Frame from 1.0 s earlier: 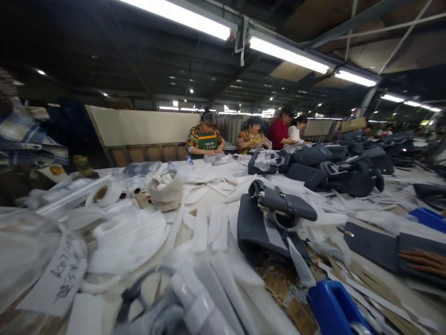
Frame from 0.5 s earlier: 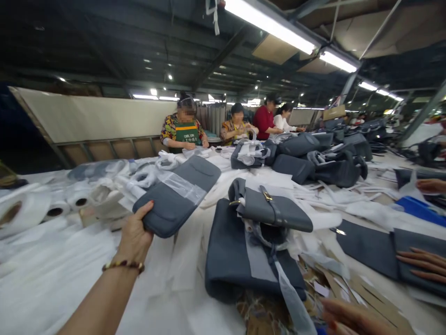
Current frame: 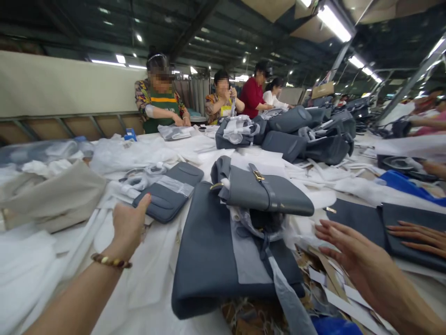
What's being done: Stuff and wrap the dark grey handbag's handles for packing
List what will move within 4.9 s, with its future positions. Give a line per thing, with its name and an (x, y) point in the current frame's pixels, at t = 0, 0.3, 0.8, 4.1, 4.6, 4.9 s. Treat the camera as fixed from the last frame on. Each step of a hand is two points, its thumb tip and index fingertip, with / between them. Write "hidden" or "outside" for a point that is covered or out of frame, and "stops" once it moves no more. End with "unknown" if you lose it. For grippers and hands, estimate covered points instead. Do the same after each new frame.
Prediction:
left hand: (156, 195)/(145, 195) (219, 171)/(219, 189) (229, 153)/(227, 173) unknown
right hand: (326, 228)/(319, 226) (304, 191)/(301, 199) (291, 180)/(295, 185) unknown

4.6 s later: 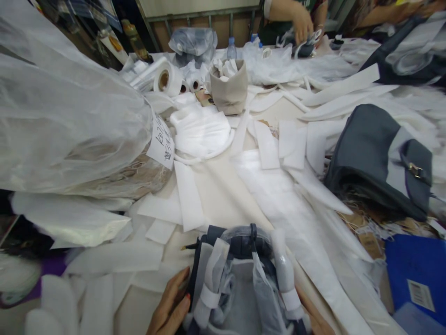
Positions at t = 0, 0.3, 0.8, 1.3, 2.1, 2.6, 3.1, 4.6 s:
dark grey handbag with wrapped straps: (247, 295) (252, 304) outside outside outside outside outside outside

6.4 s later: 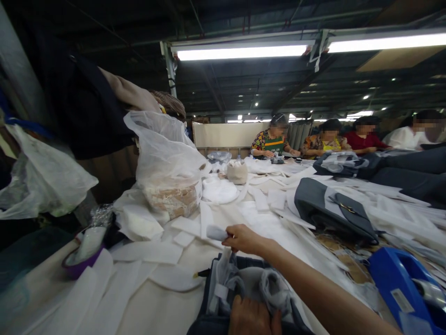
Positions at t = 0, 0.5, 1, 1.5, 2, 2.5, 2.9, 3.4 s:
dark grey handbag with wrapped straps: (247, 305) (246, 306) (244, 321) outside (254, 331) (246, 334) outside outside
right hand: (225, 245)/(227, 247) (216, 229)/(218, 231) (285, 330)/(271, 303) outside/(273, 311) outside/(282, 311) outside/(284, 328) (262, 324)/(275, 331) (256, 323)/outside

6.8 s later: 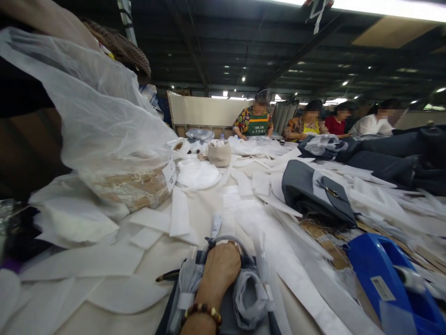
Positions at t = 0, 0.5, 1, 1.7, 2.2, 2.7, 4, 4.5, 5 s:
dark grey handbag with wrapped straps: (223, 302) (222, 283) (224, 287) (223, 325) (223, 325) (223, 325) outside outside (224, 333)
translucent plastic wrapping strip: hidden hidden (232, 233) (230, 235) (217, 290) outside outside outside outside
left hand: (231, 249)/(232, 254) (231, 255)/(238, 252) (227, 248)/(237, 250) (225, 244)/(226, 251) (198, 225)/(207, 224) (216, 230)/(218, 234) outside outside outside

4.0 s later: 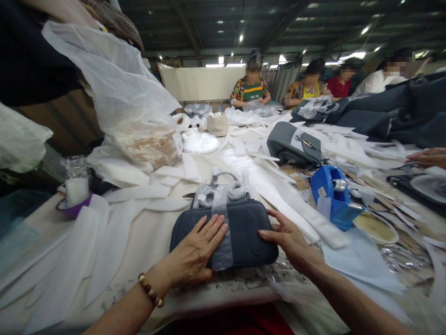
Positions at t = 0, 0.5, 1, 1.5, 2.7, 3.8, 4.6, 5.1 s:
dark grey handbag with wrapped straps: (223, 228) (222, 218) (226, 215) (228, 220) stops
translucent plastic wrapping strip: (221, 228) (223, 220) (225, 217) (226, 211) (229, 213) stops
left hand: (211, 264)/(227, 228) (210, 246)/(224, 216) (213, 245)/(226, 214) (221, 241)/(230, 218) (226, 240)/(233, 220) (223, 247)/(234, 234) (216, 254)/(233, 239) (222, 217)/(232, 214)
right hand: (259, 231)/(260, 211) (265, 263)/(257, 253) (243, 252)/(234, 250) (232, 271)/(231, 285) (241, 265)/(230, 262) (239, 266)/(230, 278) (234, 232)/(232, 235) (239, 230)/(231, 235)

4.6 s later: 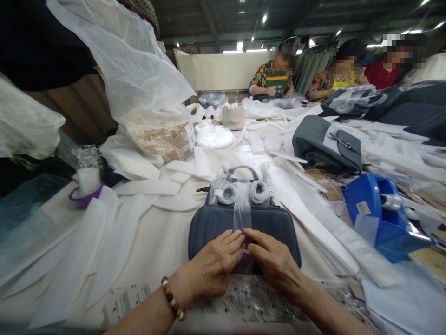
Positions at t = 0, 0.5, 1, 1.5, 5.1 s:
left hand: (226, 271)/(246, 254) (235, 227)/(247, 224) (242, 244)/(246, 219) (243, 247)/(246, 219) (245, 272)/(246, 251)
right hand: (251, 251)/(246, 252) (256, 247)/(245, 250) (257, 248)/(245, 251) (255, 259)/(244, 265) (293, 306)/(289, 320)

